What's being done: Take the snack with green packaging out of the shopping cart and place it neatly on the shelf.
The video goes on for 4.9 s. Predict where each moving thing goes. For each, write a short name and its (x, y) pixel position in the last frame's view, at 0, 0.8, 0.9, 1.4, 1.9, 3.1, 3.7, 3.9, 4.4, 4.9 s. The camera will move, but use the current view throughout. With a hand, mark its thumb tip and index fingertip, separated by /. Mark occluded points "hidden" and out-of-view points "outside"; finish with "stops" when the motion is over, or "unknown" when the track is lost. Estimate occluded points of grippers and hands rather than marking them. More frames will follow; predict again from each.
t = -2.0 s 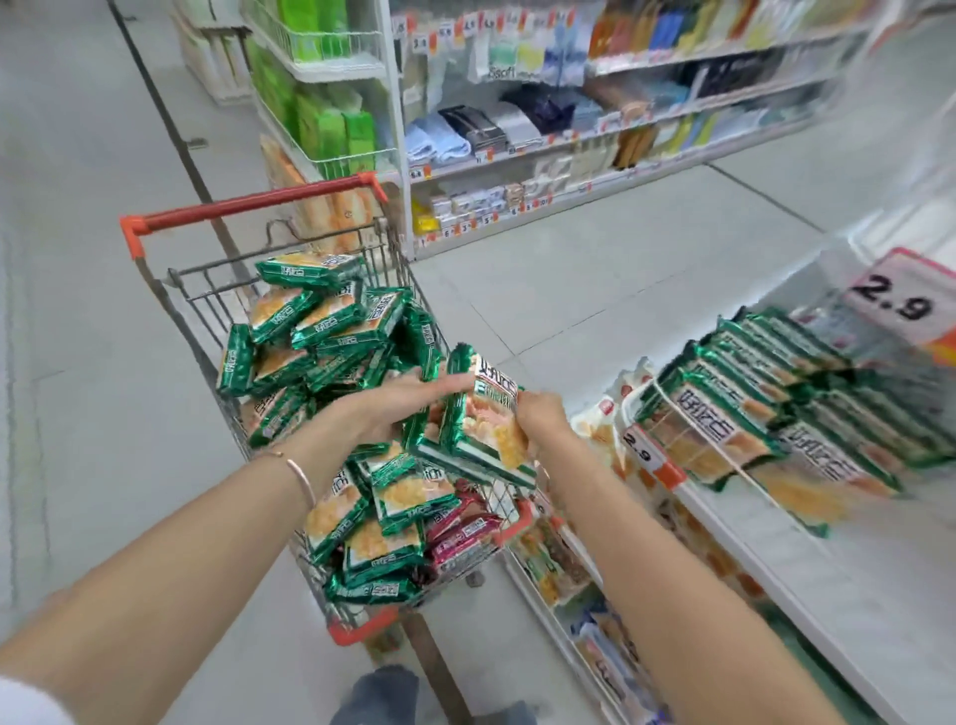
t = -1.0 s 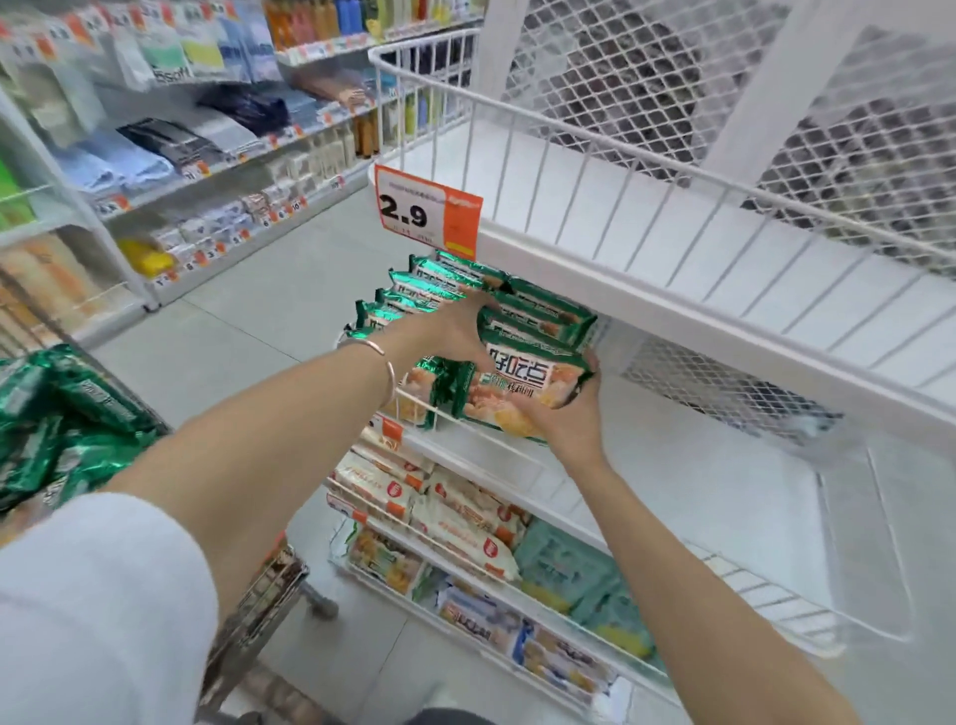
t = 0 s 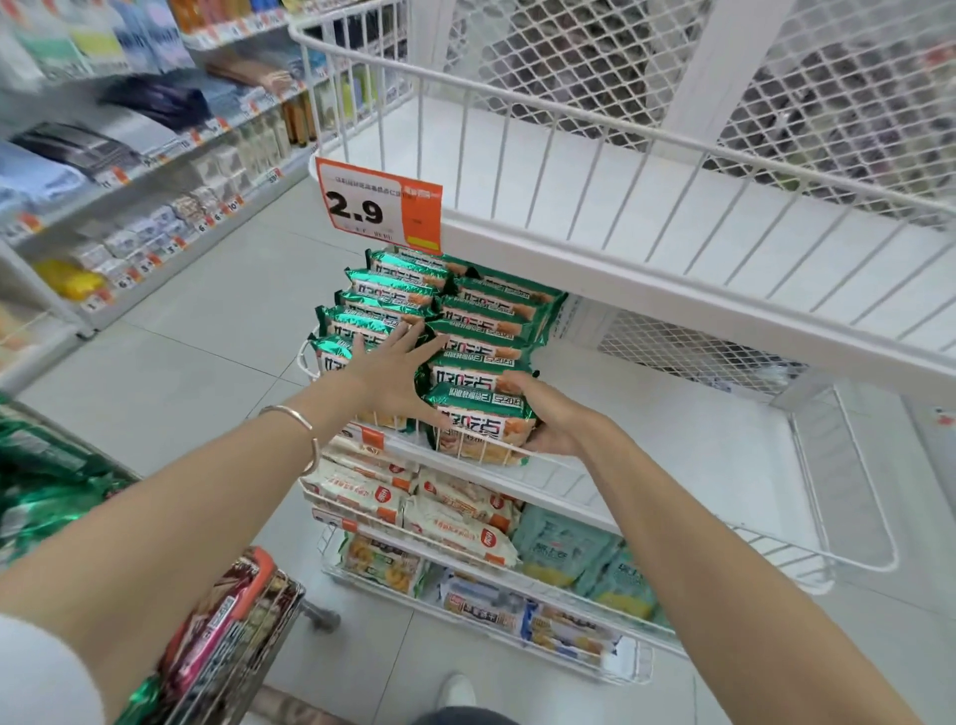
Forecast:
stack of green snack packs: (481, 414) (469, 414) (461, 409) (468, 414) stops
green snack pack: hidden hidden hidden hidden hidden outside outside outside (41, 617) (503, 434)
green snack pack: hidden hidden hidden hidden hidden hidden (39, 580) (9, 562) (40, 557) (525, 395)
left hand: (452, 424)/(446, 334) (440, 411)/(445, 339) (435, 416)/(439, 335) (435, 394)/(444, 330) (119, 452)/(107, 423) outside outside outside outside/(26, 599) (520, 385)/(466, 385)
right hand: (488, 386)/(493, 401) (478, 380)/(503, 385) (446, 389)/(451, 388) (481, 403)/(475, 357) (252, 458)/(238, 432) outside (64, 568)/(89, 548) (33, 515)/(81, 511) (70, 496)/(97, 516) (530, 403)/(519, 408)

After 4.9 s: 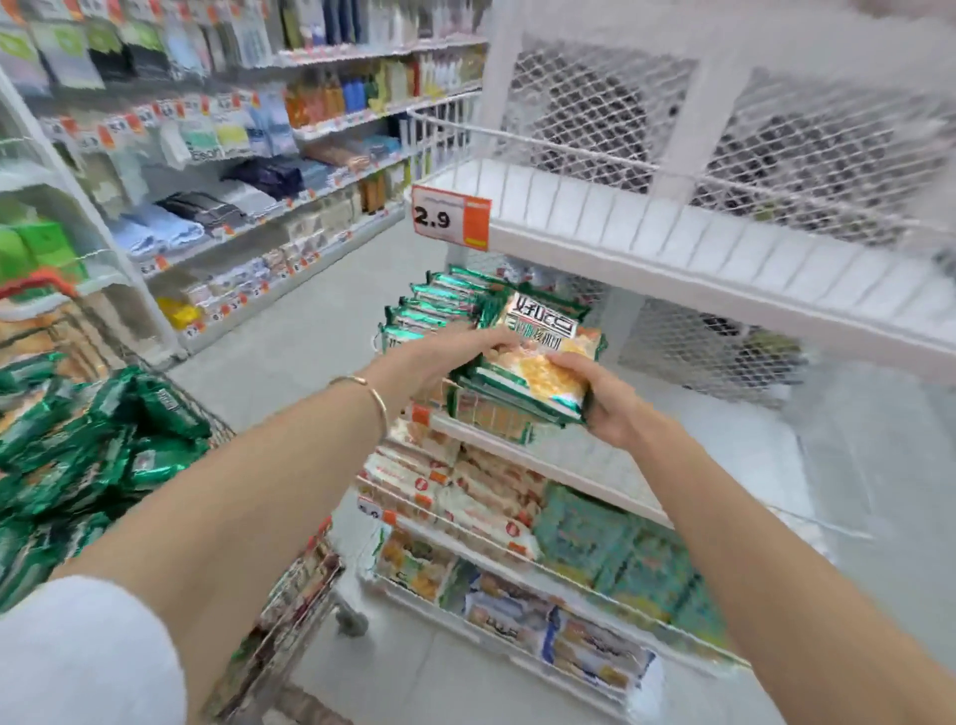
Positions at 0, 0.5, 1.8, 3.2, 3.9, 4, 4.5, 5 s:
green snack pack: (523, 381) (622, 360) (610, 336) hidden hidden hidden hidden hidden
green snack pack: (539, 351) (609, 383) (586, 359) hidden hidden hidden hidden hidden
green snack pack: hidden hidden hidden (185, 557) outside outside outside outside
left hand: (535, 333)/(497, 347) (598, 375)/(582, 325) (575, 349)/(584, 298) outside outside outside outside outside
right hand: (543, 357)/(536, 366) (607, 402)/(629, 369) (586, 390)/(595, 337) (212, 544)/(235, 540) outside outside outside (9, 391)/(46, 392)

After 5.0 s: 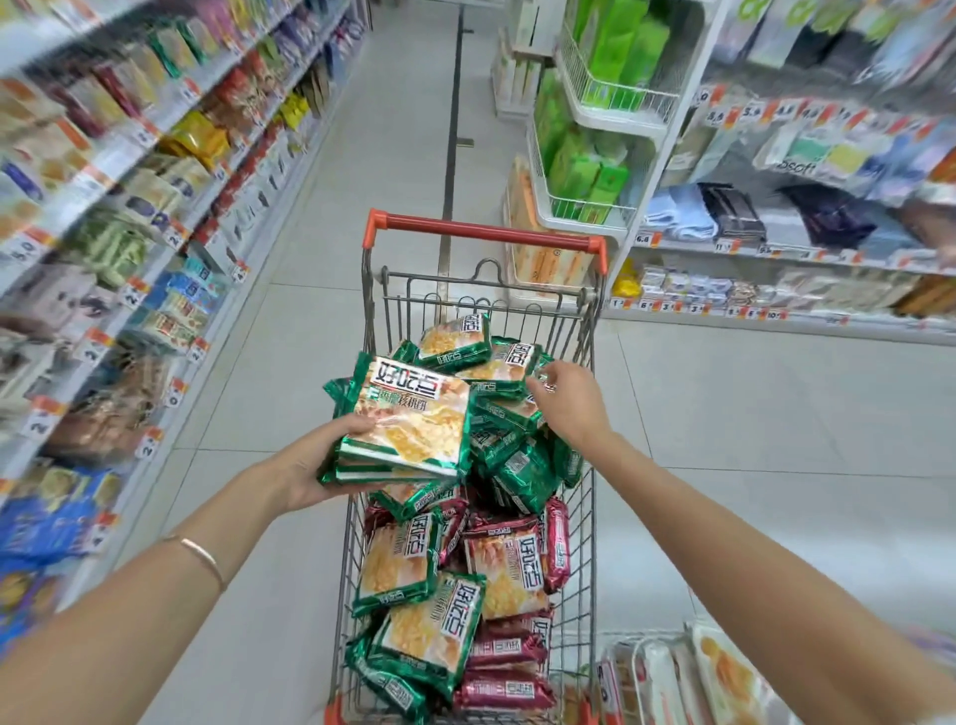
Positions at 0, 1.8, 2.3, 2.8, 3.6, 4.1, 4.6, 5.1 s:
green snack pack: (391, 456) outside hidden outside outside outside outside hidden
green snack pack: (408, 416) outside hidden outside outside outside outside hidden
green snack pack: (500, 366) outside hidden outside outside outside outside outside
left hand: (396, 432)/(387, 441) outside unknown
right hand: (523, 374)/(537, 384) outside unknown

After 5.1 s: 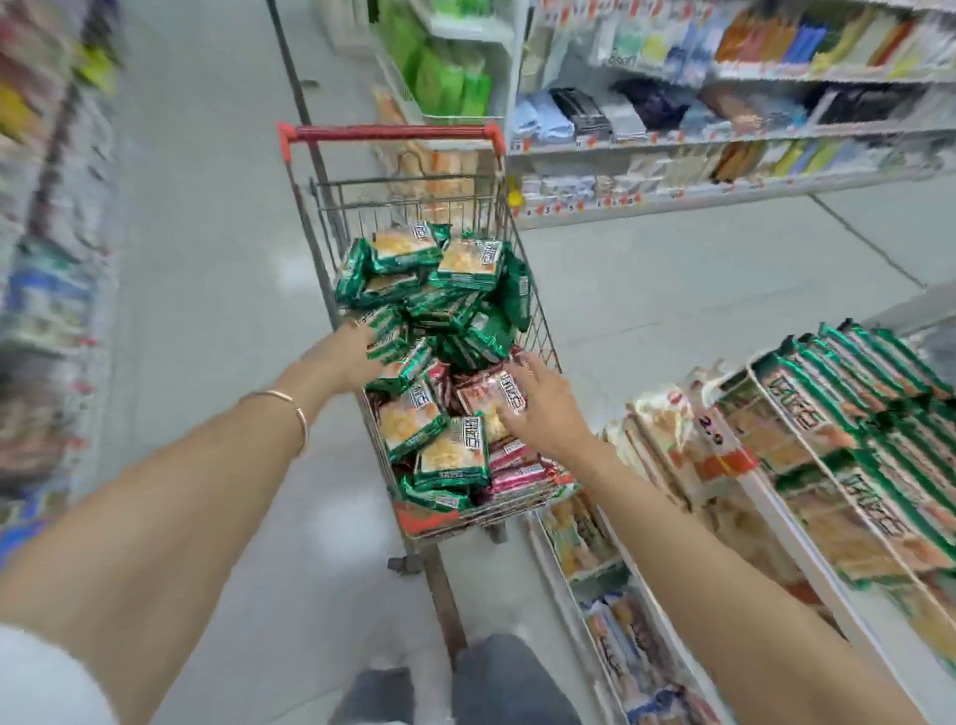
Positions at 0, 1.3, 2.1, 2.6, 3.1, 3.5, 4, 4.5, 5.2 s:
green snack pack: (469, 262) (484, 292) (417, 295) (414, 308) (538, 416) (800, 551) outside outside outside
green snack pack: hidden hidden (496, 224) (476, 278) (599, 372) outside outside outside outside
left hand: (378, 366)/(369, 339) (454, 273)/(427, 292) (386, 247)/(395, 292) (418, 237)/(444, 299) (538, 356)/(533, 385) (907, 496)/(803, 503) outside outside outside
right hand: (499, 408)/(509, 366) (512, 261)/(512, 259) (504, 283)/(498, 260) (521, 308)/(490, 286) (608, 380)/(620, 363) (925, 528)/(856, 521) outside outside outside

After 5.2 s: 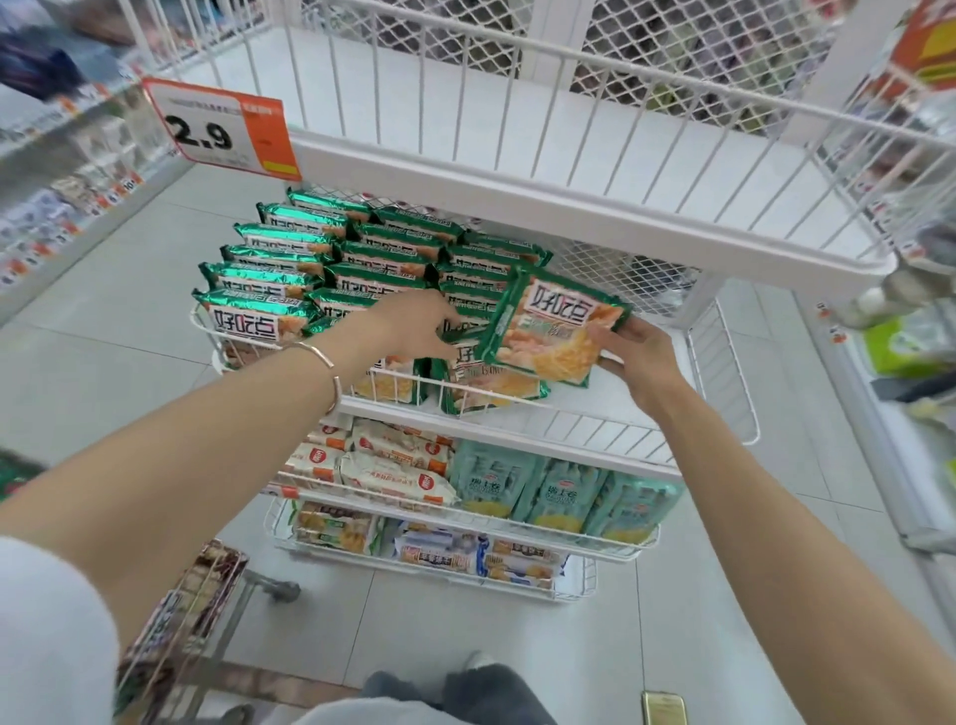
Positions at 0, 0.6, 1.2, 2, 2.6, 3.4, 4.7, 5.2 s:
green snack pack: (553, 327) (609, 344) (596, 355) (563, 299) (562, 298) (580, 277) stops
green snack pack: (1, 701) (1, 701) (1, 701) (1, 701) (1, 701) (1, 701) (1, 701) outside
left hand: (458, 350)/(455, 319) (459, 350)/(471, 318) (529, 338)/(563, 281) (554, 299)/(559, 254) (558, 297)/(557, 248) outside outside outside
right hand: (587, 336)/(591, 325) (634, 359)/(645, 356) (625, 364)/(631, 358) (589, 326)/(602, 274) (590, 342)/(582, 296) (225, 372)/(222, 338) outside outside/(42, 636)

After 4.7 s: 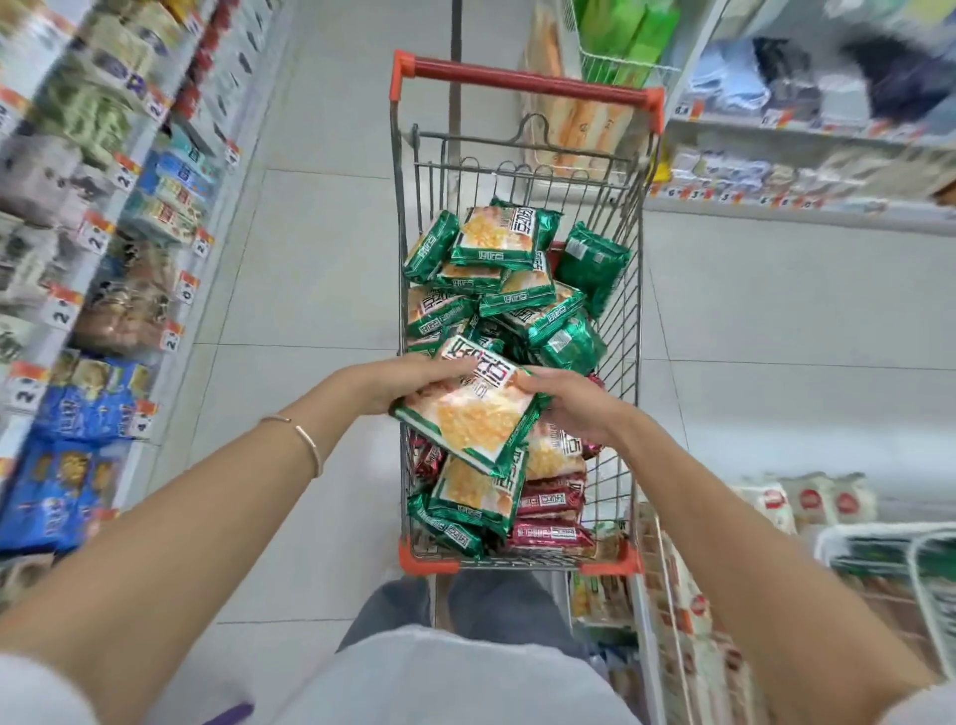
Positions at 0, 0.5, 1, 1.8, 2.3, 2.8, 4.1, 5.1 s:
green snack pack: (469, 404) (374, 387) (525, 475) hidden outside outside outside hidden
green snack pack: (478, 486) (488, 474) (617, 482) hidden outside outside outside hidden
left hand: (480, 372)/(460, 395) (373, 329)/(381, 369) (544, 399)/(523, 418) outside outside outside outside/(838, 680) (327, 396)/(333, 398)
right hand: (515, 373)/(502, 385) (512, 479)/(525, 491) (668, 476)/(643, 480) outside outside outside outside (430, 553)/(447, 511)

